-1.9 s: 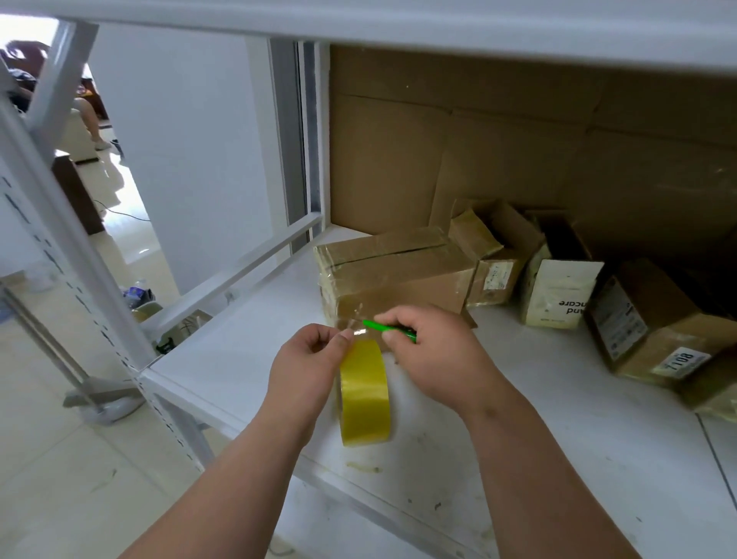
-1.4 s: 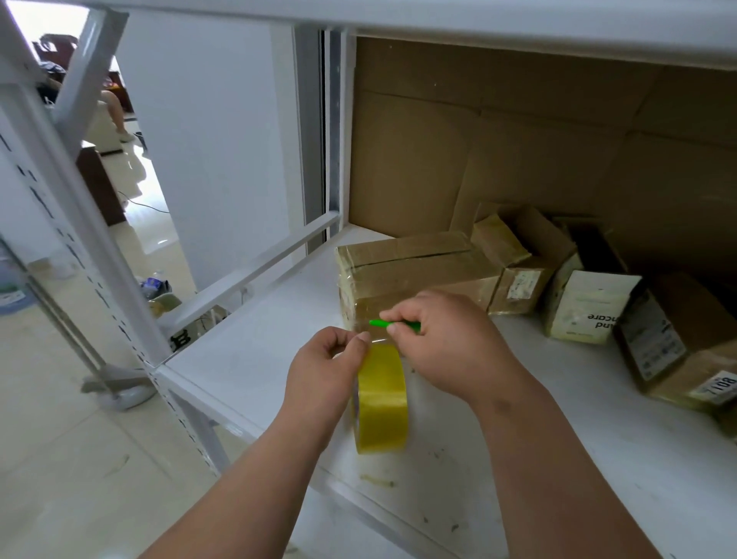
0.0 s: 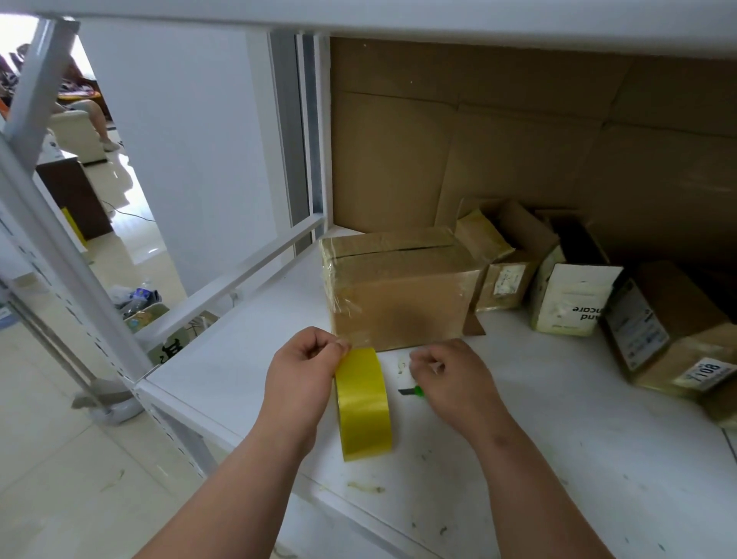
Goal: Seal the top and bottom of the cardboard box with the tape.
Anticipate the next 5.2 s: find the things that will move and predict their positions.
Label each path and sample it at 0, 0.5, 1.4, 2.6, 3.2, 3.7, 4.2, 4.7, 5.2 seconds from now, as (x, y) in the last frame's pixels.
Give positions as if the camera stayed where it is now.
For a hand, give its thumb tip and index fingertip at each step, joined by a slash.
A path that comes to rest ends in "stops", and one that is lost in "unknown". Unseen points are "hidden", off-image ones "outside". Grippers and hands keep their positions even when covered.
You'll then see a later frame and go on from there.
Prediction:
yellow tape roll: (363, 405) (361, 419) (394, 380) (419, 359) (379, 392) (415, 366) (406, 393) (403, 396) (399, 421)
green utility knife: (416, 392) (458, 394) stops
taped cardboard box with shipping label: (401, 290) (401, 290) (399, 284) (394, 282) (337, 279) (349, 288) (364, 306) (365, 308) (368, 303)
left hand: (342, 340)/(344, 354) (347, 340)/(352, 351) (352, 300)/(343, 262) (336, 305)/(341, 260) (338, 264)/(280, 239) (359, 302)/(357, 277) (322, 311)/(348, 287) (355, 290)/(360, 294) (391, 346)/(377, 356)
right hand: (410, 362)/(406, 358) (368, 356)/(362, 359) (400, 320)/(393, 329) (436, 298)/(433, 305) (386, 339)/(384, 345) (427, 319)/(421, 326) (406, 327)/(403, 336) (409, 332)/(404, 342) (392, 345)/(381, 344)

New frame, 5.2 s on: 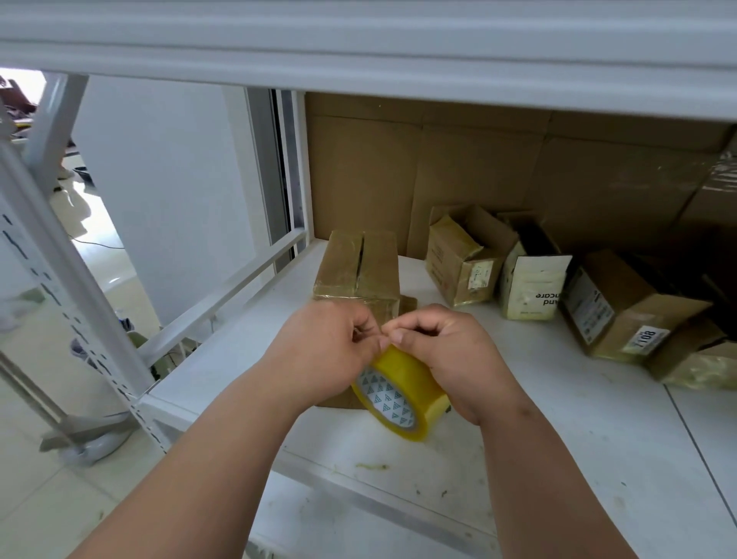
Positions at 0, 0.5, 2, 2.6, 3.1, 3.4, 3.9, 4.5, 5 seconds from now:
yellow tape roll: (400, 394) (386, 380) (479, 304) (465, 323) (438, 335) (435, 333) (423, 350) (416, 352) (407, 353)
left hand: (387, 332)/(375, 342) (347, 312)/(341, 332) (272, 271)/(274, 280) (290, 304)/(290, 309) (311, 305)/(307, 323) (309, 308)/(321, 298) (310, 297)/(331, 299) (316, 298)/(329, 296) (319, 290)/(331, 271)
right hand: (387, 331)/(379, 329) (407, 411)/(404, 319) (483, 253)/(475, 258) (457, 273)/(457, 288) (433, 284)/(427, 286) (433, 287)/(421, 294) (403, 304)/(400, 309) (382, 305)/(403, 316) (377, 301)/(403, 317)

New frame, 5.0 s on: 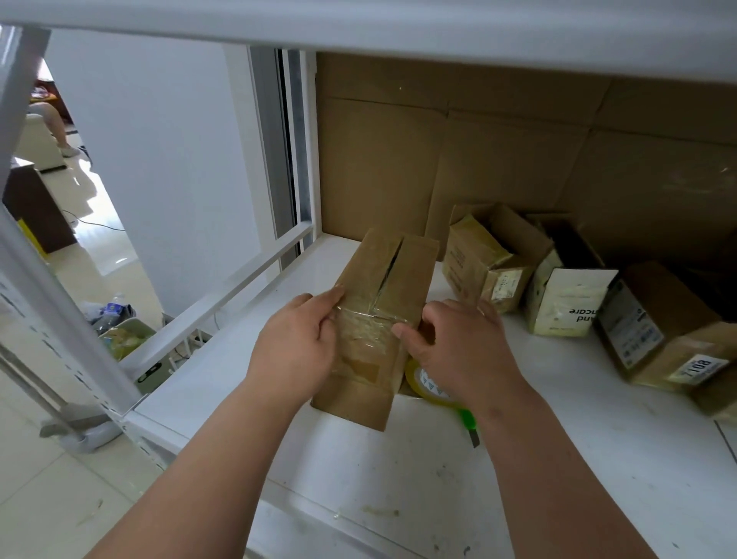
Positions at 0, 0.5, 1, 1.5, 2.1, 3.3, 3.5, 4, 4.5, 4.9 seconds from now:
yellow tape roll: (427, 382) (418, 383) (419, 378) (412, 383) (376, 389) (367, 411) stops
green utility knife: (469, 423) (469, 423) (469, 423) (469, 423) (469, 423) (469, 423) (469, 423) (466, 420) (472, 373) (392, 342)
taped cardboard box with shipping label: (378, 319) (375, 319) (373, 318) (369, 308) (380, 297) (393, 314) (395, 312) stops
left hand: (327, 304)/(342, 281) (341, 310)/(341, 285) (341, 301)/(341, 281) (319, 293)/(323, 272) (359, 318)/(338, 276) (337, 308)/(325, 280) (349, 332)/(315, 313) (352, 347)/(351, 360) (356, 351)/(359, 356) (356, 355)/(359, 358)
right hand: (394, 319)/(423, 338) (383, 320)/(417, 333) (403, 324)/(418, 344) (398, 359)/(398, 323) (386, 378)/(372, 369) (372, 420)/(361, 405) (373, 422)/(363, 406) (475, 439)/(455, 383) (467, 379)/(461, 369) (402, 336)/(379, 317)

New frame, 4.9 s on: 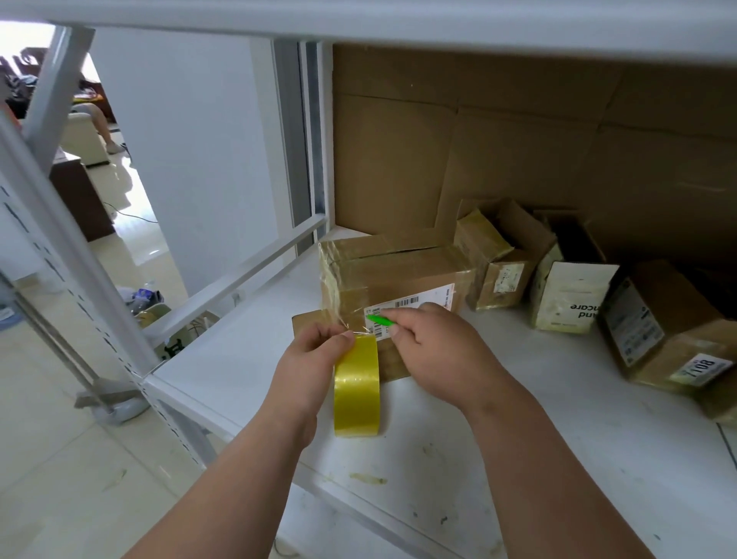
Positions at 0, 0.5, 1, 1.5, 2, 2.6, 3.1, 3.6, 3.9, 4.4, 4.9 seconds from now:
yellow tape roll: (357, 386) (357, 384) (357, 383) (357, 382) (357, 389) (351, 393) (349, 418) (379, 379) (483, 350) (514, 388) (514, 388)
green utility knife: (382, 320) (362, 322) (404, 323) (423, 385) hidden hidden hidden hidden (374, 394) stops
taped cardboard box with shipping label: (394, 290) (394, 290) (394, 290) (394, 290) (394, 290) (394, 290) (394, 290) (394, 290) (396, 301) (393, 302) (367, 303)
left hand: (351, 333)/(353, 336) (351, 333)/(351, 337) (347, 329)/(350, 337) (348, 329)/(351, 335) (358, 337)/(345, 324) (356, 347)/(367, 326) (362, 337)/(362, 350) (347, 308)/(358, 294) (345, 276)/(329, 242) (339, 291)/(342, 259) (301, 286)/(310, 265)
right hand: (394, 317)/(375, 299) (372, 316)/(362, 313) (413, 320)/(404, 316) (410, 332)/(404, 330) (363, 320)/(367, 334) (372, 323)/(371, 342) (372, 340)/(374, 350) (383, 361)/(402, 303) (451, 350)/(463, 308) (438, 318)/(469, 284) (406, 293)/(443, 255)

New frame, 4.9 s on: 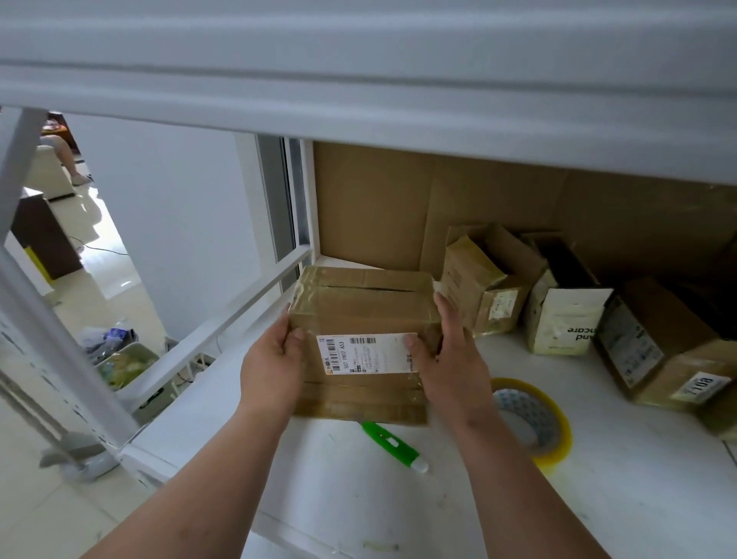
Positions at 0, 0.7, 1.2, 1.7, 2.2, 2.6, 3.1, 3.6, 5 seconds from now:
taped cardboard box with shipping label: (364, 342) (362, 343) (386, 312) (389, 292) (379, 302) (387, 287) (425, 287) (435, 271) (454, 285)
left hand: (294, 331)/(302, 307) (299, 342)/(310, 329) (314, 283)/(304, 250) (314, 293)/(273, 253) (344, 314)/(350, 314) (392, 289)/(410, 262) (396, 314)/(391, 281) (427, 315)/(420, 279) (428, 293)/(393, 276)
right hand: (406, 332)/(439, 289) (425, 337)/(443, 294) (450, 323)/(476, 284) (461, 325)/(489, 296) (430, 337)/(419, 373) (427, 344)/(424, 330) (442, 322)/(455, 315) (512, 323)/(529, 304) (662, 377)/(680, 382)

